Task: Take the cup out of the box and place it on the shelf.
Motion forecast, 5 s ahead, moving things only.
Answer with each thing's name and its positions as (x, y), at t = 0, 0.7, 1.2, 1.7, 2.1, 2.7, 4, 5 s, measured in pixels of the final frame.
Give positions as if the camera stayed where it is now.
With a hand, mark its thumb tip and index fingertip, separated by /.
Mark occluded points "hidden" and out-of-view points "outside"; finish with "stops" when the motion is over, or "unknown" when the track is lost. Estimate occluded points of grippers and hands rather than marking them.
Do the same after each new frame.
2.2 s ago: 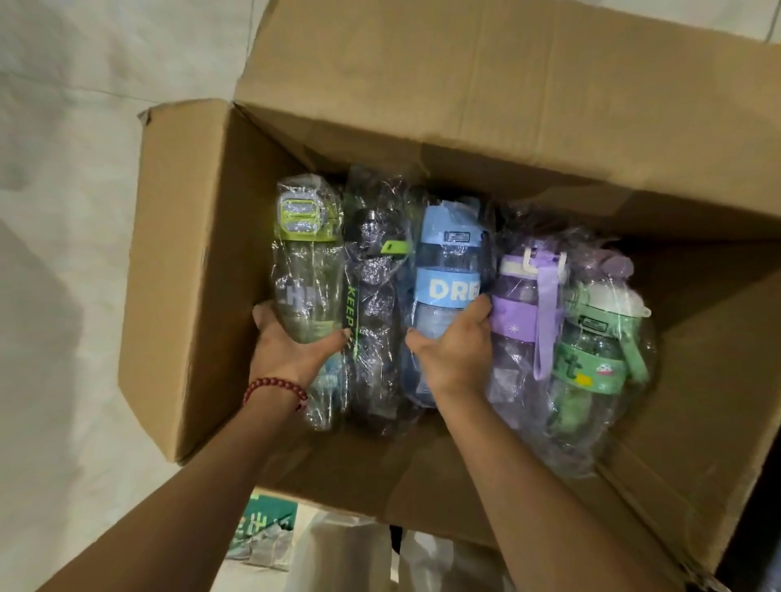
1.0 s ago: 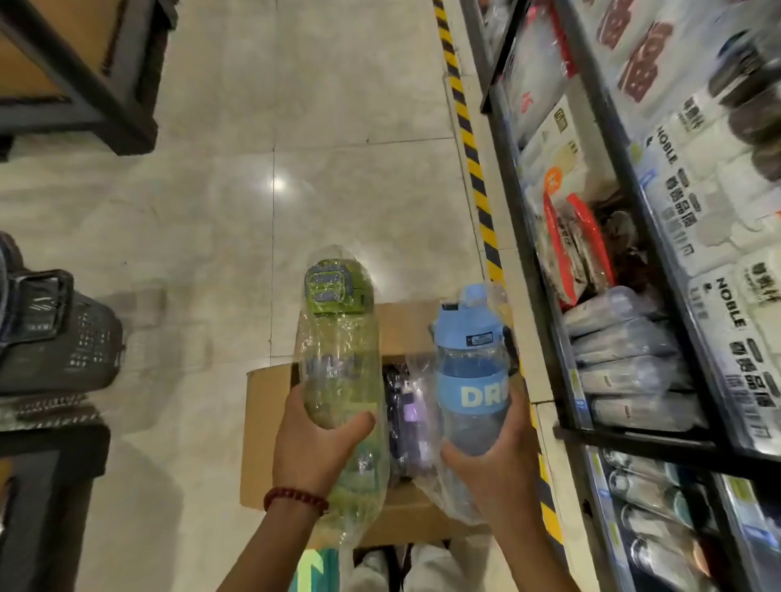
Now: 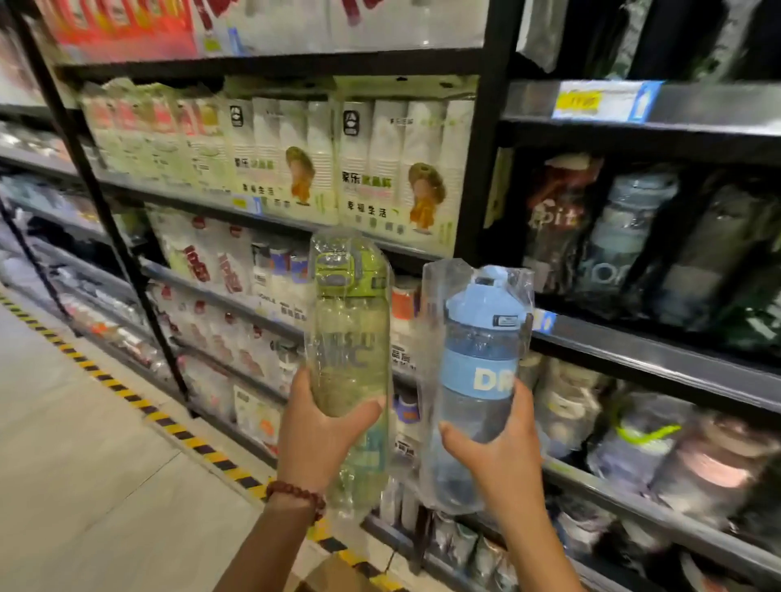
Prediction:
yellow-green lettered bottle in plastic wrap: (351, 366) (588, 326) (581, 273) (484, 232) (480, 249) (520, 270) (539, 269) (533, 264)
blue lettered bottle in plastic wrap: (476, 388) outside outside outside (737, 253) (644, 264) (634, 262) (635, 261)
left hand: (382, 392)/(330, 356) (742, 390)/(675, 327) outside/(696, 262) (668, 249)/(617, 249) (580, 257)/(557, 281) (589, 281)/(539, 253) (580, 281)/(518, 247) (577, 285)/(520, 245)
right hand: (440, 424)/(490, 369) outside outside (780, 315)/outside (641, 286)/(740, 261) (596, 292)/(659, 270) (604, 295)/(640, 277) (599, 298)/(639, 276)

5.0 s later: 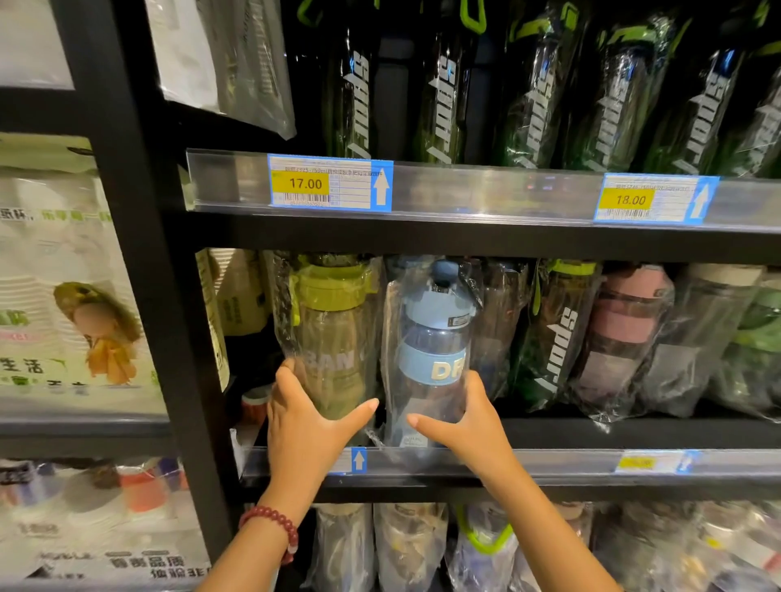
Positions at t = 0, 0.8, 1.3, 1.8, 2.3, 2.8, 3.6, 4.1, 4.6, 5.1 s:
left hand: (378, 404)/(298, 360) (366, 409)/(294, 363) outside outside unknown
right hand: (407, 415)/(439, 371) (409, 423)/(444, 375) outside/(478, 548) outside unknown

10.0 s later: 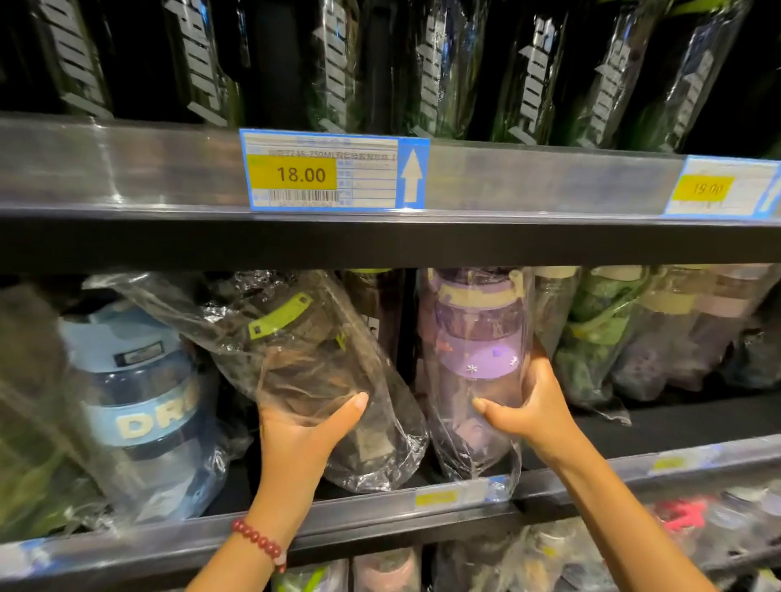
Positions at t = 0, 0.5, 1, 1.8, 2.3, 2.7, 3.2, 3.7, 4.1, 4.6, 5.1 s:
black bottle with lime latch in plastic wrap: (323, 378) (300, 379) (292, 381) (288, 386) (285, 380) (294, 375) (293, 376) (291, 369) (274, 368) stops
purple-banded bottle with strap in plastic wrap: (476, 372) (423, 379) (399, 395) (386, 394) (388, 394) (400, 392) (399, 389) (397, 391) (383, 392) stops
left hand: (380, 398)/(329, 366) (337, 427)/(297, 386) (325, 433)/(280, 389) (318, 437)/(280, 392) (314, 442)/(291, 386) (329, 436)/(259, 403) (323, 424)/(264, 391) (326, 428)/(263, 397) (321, 478)/(229, 395) outside unknown
right hand: (470, 410)/(495, 359) (415, 431)/(436, 375) (399, 453)/(417, 385) (398, 448)/(391, 387) (362, 446)/(407, 390) (379, 442)/(411, 391) (380, 442)/(413, 396) (376, 444)/(410, 384) (410, 463)/(448, 379) outside unknown

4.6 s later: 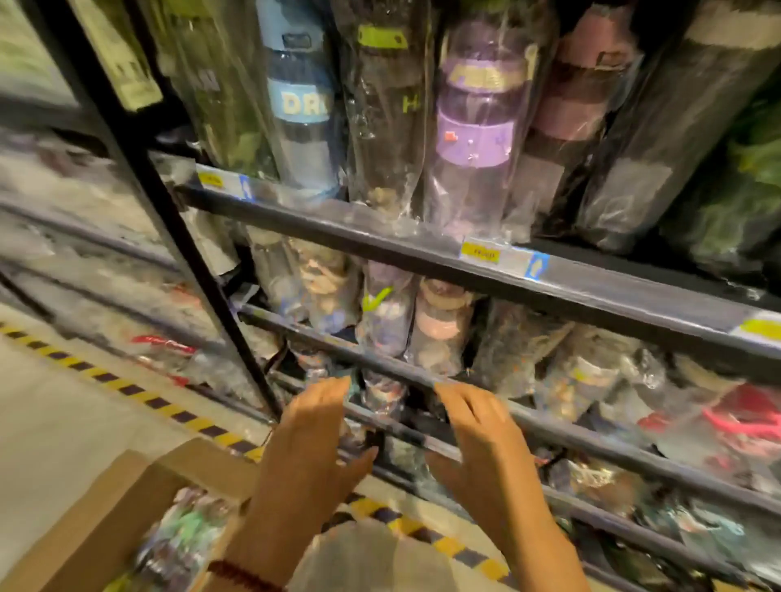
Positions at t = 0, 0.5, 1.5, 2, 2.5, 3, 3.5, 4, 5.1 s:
green cartoon rabbit bottle in plastic wrap: (195, 527) (195, 527) (195, 527) (195, 527) (195, 527) (197, 528) (189, 524) (120, 504) outside
left hand: (376, 458)/(350, 385) outside outside outside outside outside outside (22, 587)/outside outside
right hand: (421, 458)/(431, 391) outside outside outside (166, 550)/(175, 516) (192, 552)/(199, 503) (182, 540)/(192, 501) (105, 524)/(131, 471) outside

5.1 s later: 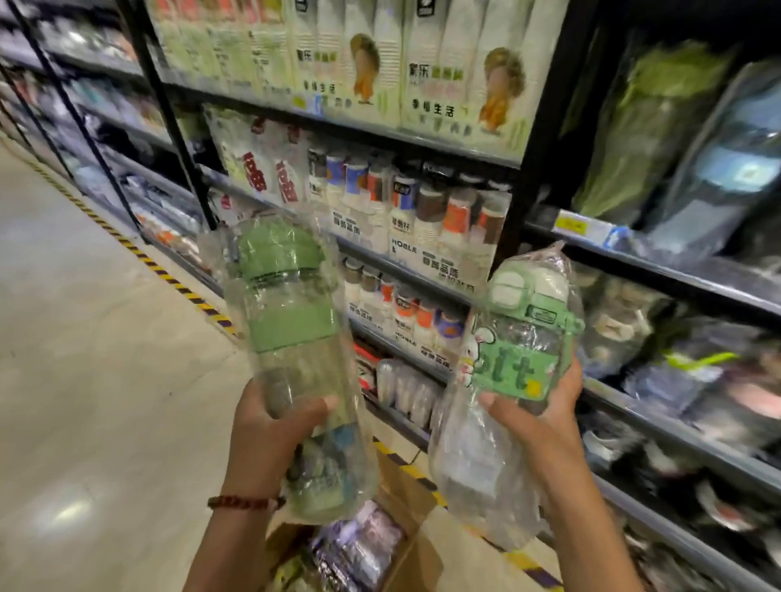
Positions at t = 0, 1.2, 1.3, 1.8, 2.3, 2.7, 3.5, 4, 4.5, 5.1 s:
green cartoon rabbit bottle in plastic wrap: (506, 391) hidden hidden outside outside outside outside outside outside outside
clear green-banded bottle in plastic wrap: (299, 366) outside outside outside outside outside outside outside outside outside

